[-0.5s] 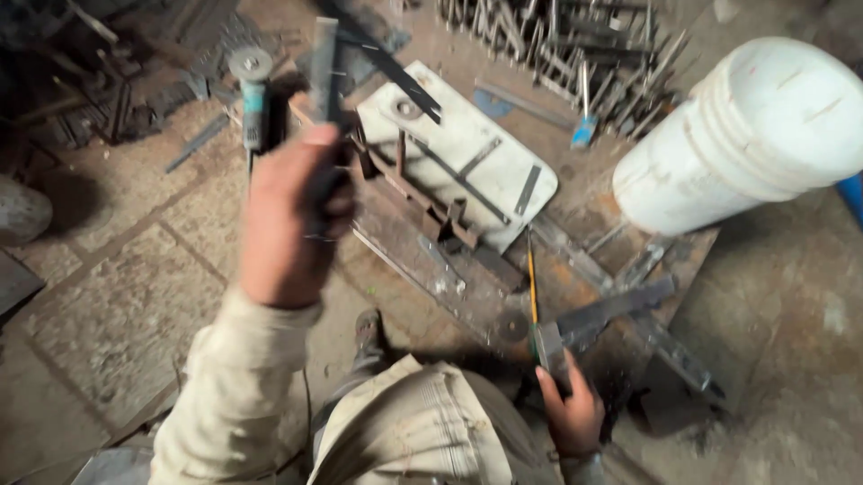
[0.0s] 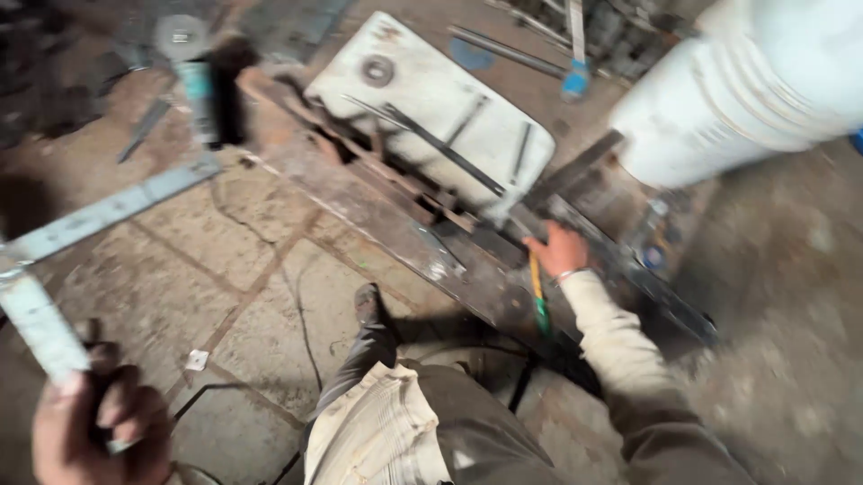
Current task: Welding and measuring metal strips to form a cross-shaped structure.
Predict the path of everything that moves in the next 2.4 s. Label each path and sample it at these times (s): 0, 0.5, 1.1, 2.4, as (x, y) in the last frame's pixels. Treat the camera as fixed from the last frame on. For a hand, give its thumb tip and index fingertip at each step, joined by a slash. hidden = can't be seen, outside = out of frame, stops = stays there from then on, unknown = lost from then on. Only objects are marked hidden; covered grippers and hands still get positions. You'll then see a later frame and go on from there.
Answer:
cross of welded metal strips: (13, 259) (150, 46) (360, 152) (195, 327)
steel try square: (556, 186) (579, 173) (567, 180) (567, 180)
left hand: (76, 374)/(95, 342) (149, 185)/(196, 195) (244, 212)/(262, 228) (44, 250)/outside
right hand: (523, 241)/(547, 231) (567, 192)/(582, 194) (570, 195)/(619, 130) outside

